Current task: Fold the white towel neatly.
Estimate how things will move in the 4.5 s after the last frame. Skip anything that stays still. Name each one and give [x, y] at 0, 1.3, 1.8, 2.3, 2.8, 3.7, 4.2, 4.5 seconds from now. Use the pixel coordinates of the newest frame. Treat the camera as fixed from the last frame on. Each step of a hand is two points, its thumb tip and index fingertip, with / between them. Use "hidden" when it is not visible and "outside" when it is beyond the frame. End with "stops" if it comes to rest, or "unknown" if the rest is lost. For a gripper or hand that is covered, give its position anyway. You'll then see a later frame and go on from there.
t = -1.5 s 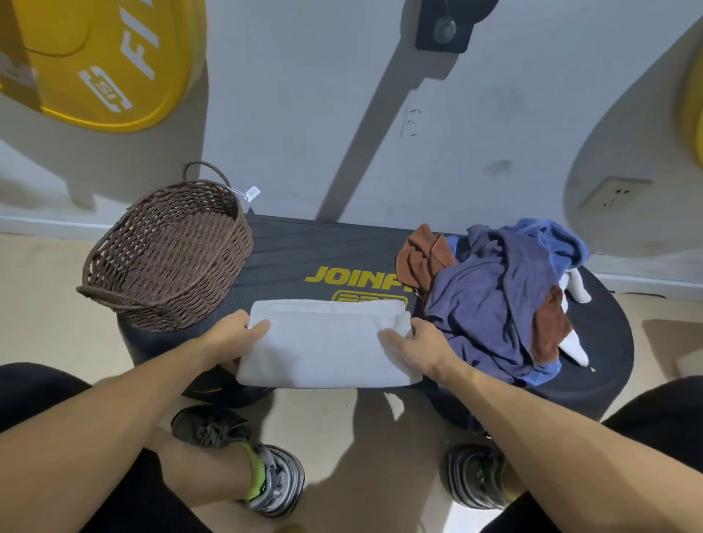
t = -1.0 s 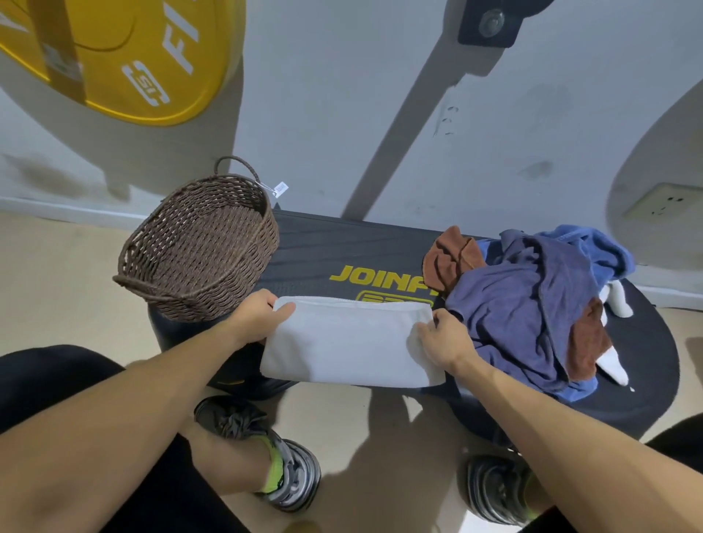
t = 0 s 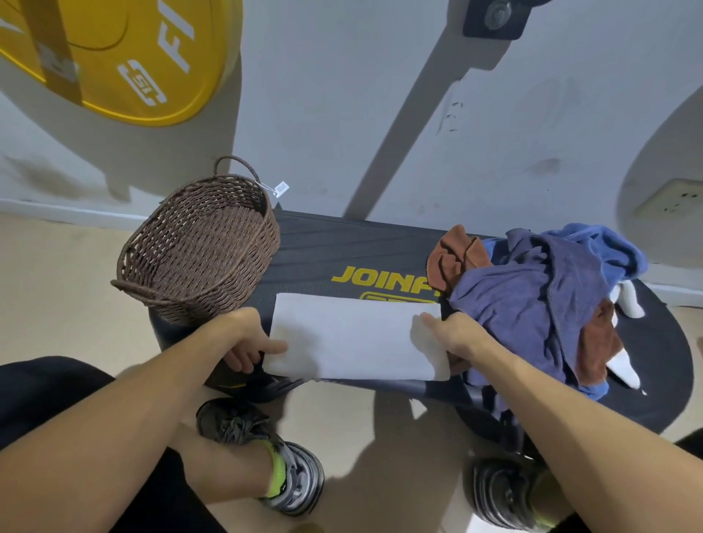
white towel: [357, 339] [350, 337] [349, 335] [386, 335] [348, 346] [346, 342] [353, 345] [355, 323]
left hand: [286, 344]/[259, 358] [367, 359]/[371, 322] [368, 354]/[372, 318] [364, 357]/[366, 317] [355, 319]/[360, 322] [320, 317]/[301, 336] [344, 328]/[321, 320] [369, 310]/[364, 290]
right hand: [423, 315]/[435, 341] [408, 348]/[428, 349] [416, 314]/[424, 325] [428, 286]/[439, 296] [351, 347]/[355, 331] [347, 376]/[353, 349] [368, 362]/[381, 361] [370, 323]/[399, 251]

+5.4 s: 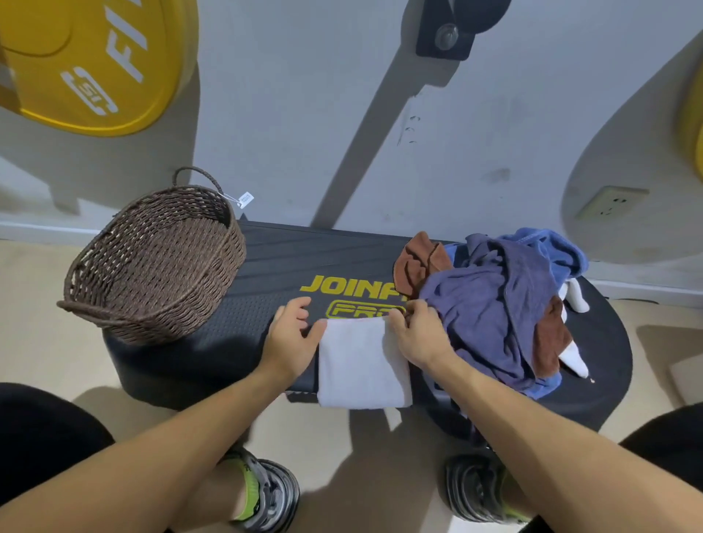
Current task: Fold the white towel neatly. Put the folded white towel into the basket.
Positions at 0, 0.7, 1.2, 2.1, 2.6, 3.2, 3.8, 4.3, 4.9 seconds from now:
white towel: [364, 362] [362, 358] [367, 345] [365, 340] [376, 331] [333, 288] [159, 245] [161, 298] [163, 298]
left hand: [319, 323]/[313, 307] [342, 406]/[347, 370] [350, 357]/[338, 342] [346, 319]/[324, 344] [370, 302]/[351, 289] [324, 239]/[332, 240] [118, 223]/[128, 212] [126, 269]/[140, 260] [134, 267]/[145, 252]
right hand: [393, 312]/[402, 310] [376, 411]/[375, 357] [383, 356]/[390, 344] [397, 318]/[406, 331] [405, 322]/[412, 346] [317, 278]/[326, 281] [148, 237]/[164, 230] [151, 295]/[160, 283] [171, 270]/[173, 250]

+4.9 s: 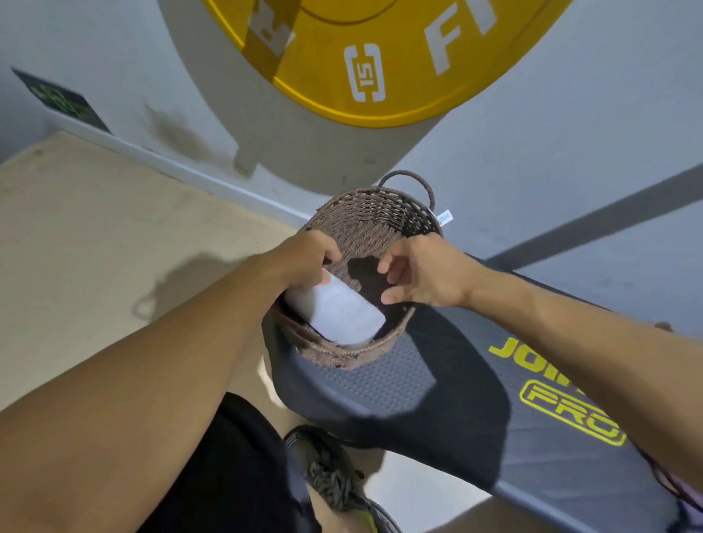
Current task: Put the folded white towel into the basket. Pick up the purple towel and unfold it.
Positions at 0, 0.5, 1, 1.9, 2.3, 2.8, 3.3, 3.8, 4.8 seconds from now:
white towel: [337, 311] [309, 278] stops
purple towel: [683, 500] [683, 500] [702, 469] [620, 422] [616, 393] [656, 429] [685, 422] outside [675, 437]
left hand: [328, 276]/[338, 259] outside/[689, 412] outside outside outside outside [699, 407]/[678, 383] [606, 354]/[597, 347] outside
right hand: [383, 303]/[384, 277] outside outside outside outside outside outside outside outside

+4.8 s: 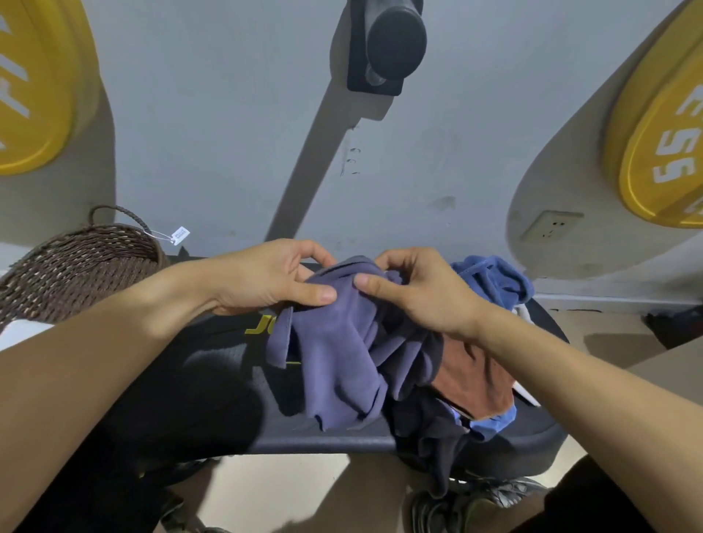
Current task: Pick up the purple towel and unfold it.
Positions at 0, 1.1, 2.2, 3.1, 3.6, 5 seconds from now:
purple towel: [351, 339] [314, 337] [306, 339] [295, 338] [296, 339] [310, 347]
left hand: [339, 302]/[337, 282] [318, 244]/[323, 256] [323, 295]/[317, 301] [226, 268]/[225, 271] [232, 260]/[227, 241] [270, 311]/[249, 321]
right hand: [355, 277]/[366, 290] [343, 409]/[347, 387] [346, 249]/[345, 256] [349, 265]/[348, 287] [357, 273]/[357, 280] [404, 412]/[406, 405]

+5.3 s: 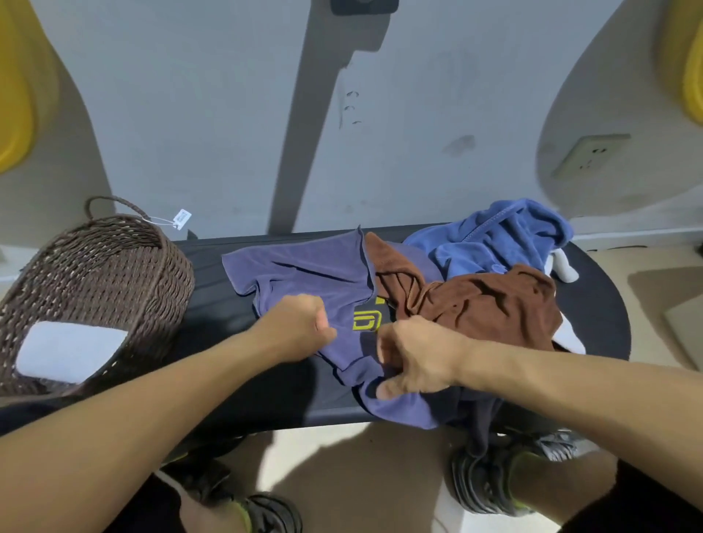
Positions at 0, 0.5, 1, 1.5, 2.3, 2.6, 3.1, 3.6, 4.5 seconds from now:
purple towel: [338, 313] [341, 290] [309, 306] [303, 316] [341, 314] [337, 333] [325, 297] [311, 301] [303, 282]
left hand: [326, 327]/[314, 326] [365, 338]/[347, 316] [341, 236]/[329, 237] [343, 240]/[313, 264] [315, 287]/[295, 306] [287, 374]/[266, 371] [260, 244]/[253, 245] [280, 290]/[257, 285] [258, 310]/[253, 323]
right hand: [381, 394]/[391, 360] [373, 311]/[375, 306] [334, 293]/[349, 260] [321, 306]/[346, 280] [373, 251]/[394, 259] [414, 379]/[400, 351] [384, 277]/[380, 264] [340, 296]/[354, 238] [384, 253]/[381, 260]

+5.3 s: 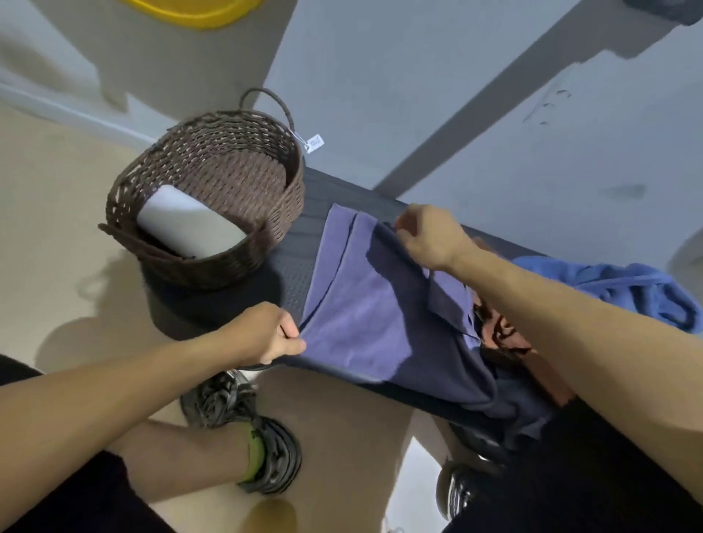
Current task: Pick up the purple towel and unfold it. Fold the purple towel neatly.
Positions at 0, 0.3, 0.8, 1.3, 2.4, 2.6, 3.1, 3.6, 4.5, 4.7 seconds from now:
purple towel: [384, 313] [382, 308] [369, 307] [360, 306] [351, 309] [350, 310] [356, 285] [344, 298] [349, 288] [351, 287]
left hand: [305, 346]/[291, 347] [305, 342]/[295, 347] [283, 333]/[272, 337] [277, 340]/[259, 353] [265, 357]/[252, 357] [264, 357]/[252, 357] [270, 304]/[263, 309] [253, 326]/[245, 326] [260, 313]/[244, 330] [256, 313]/[247, 321]
right hand: [407, 233]/[404, 234] [362, 236]/[361, 229] [330, 225]/[333, 211] [314, 217]/[338, 222] [308, 223]/[314, 212] [308, 220]/[316, 214] [350, 165]/[367, 174] [311, 189]/[324, 193] [429, 381]/[437, 373] [440, 359]/[447, 344]

